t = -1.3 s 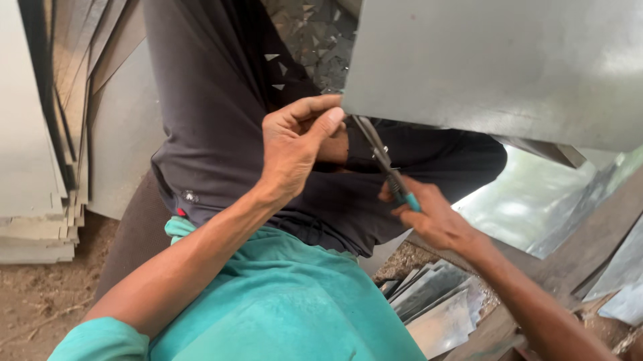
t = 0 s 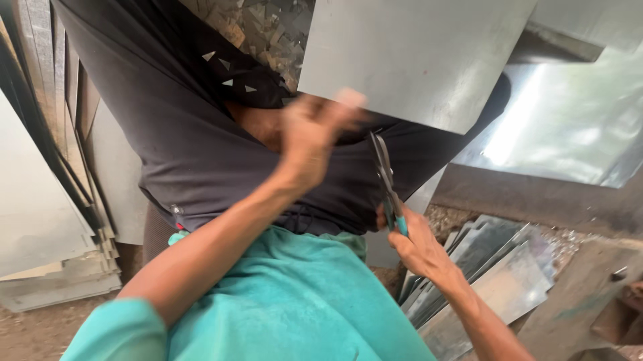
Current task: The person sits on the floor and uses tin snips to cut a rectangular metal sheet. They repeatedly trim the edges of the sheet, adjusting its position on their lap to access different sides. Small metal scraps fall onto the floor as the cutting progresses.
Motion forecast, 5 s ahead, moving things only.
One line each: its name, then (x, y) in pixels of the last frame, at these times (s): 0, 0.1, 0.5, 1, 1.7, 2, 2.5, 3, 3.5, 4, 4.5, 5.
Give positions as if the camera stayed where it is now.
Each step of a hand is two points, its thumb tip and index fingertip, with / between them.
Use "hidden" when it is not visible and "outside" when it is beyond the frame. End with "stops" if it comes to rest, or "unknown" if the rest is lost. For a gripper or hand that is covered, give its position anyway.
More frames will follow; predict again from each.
large rectangular gray metal sheet: (417, 50) (412, 64) (409, 87) (426, 102) (411, 66) (393, 67) (380, 82) (383, 94) (374, 101) (380, 109) (369, 97) (390, 74)
tin snips with teal handles: (388, 186) (372, 172) (367, 162) (379, 182) (412, 236) (403, 194) (402, 196) (397, 200) (392, 207) (395, 197) (403, 223) (420, 201)
left hand: (351, 99)/(353, 95) (315, 91)/(322, 88) (320, 101)/(326, 96) (350, 35)/(336, 70) (458, 187)/(446, 174) (443, 137)/(437, 138) (434, 143)/(432, 139) (432, 132)/(426, 128) (350, 176)/(346, 139) (355, 177)/(353, 142) (349, 174)/(356, 155) (448, 159)/(443, 155)
right hand: (395, 233)/(384, 216) (381, 227)/(368, 204) (371, 219)/(365, 205) (393, 232)/(383, 219) (389, 256)/(388, 233) (380, 239)/(371, 214) (375, 234)/(371, 217) (371, 242)/(362, 226) (404, 255)/(386, 217) (413, 237)/(408, 224) (394, 262)/(390, 259) (386, 238)/(385, 206)

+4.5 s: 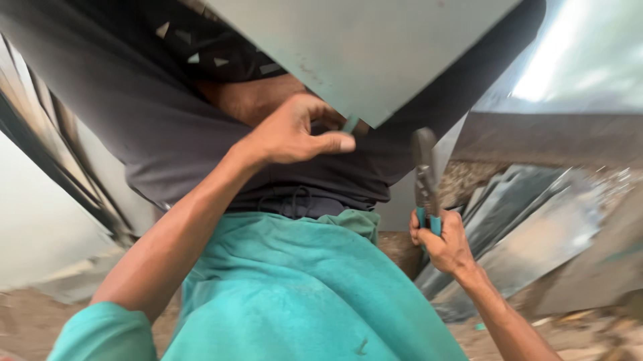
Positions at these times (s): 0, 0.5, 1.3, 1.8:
large rectangular gray metal sheet: (367, 40) (390, 1) outside outside
tin snips with teal handles: (426, 186) (444, 161) (412, 171) (422, 144)
left hand: (353, 140)/(360, 116) (476, 105)/(470, 102) (423, 118)/(408, 116) (410, 98)/(406, 100)
right hand: (418, 230)/(414, 226) (406, 208)/(402, 170) (407, 207)/(405, 200) (410, 185)/(410, 175)

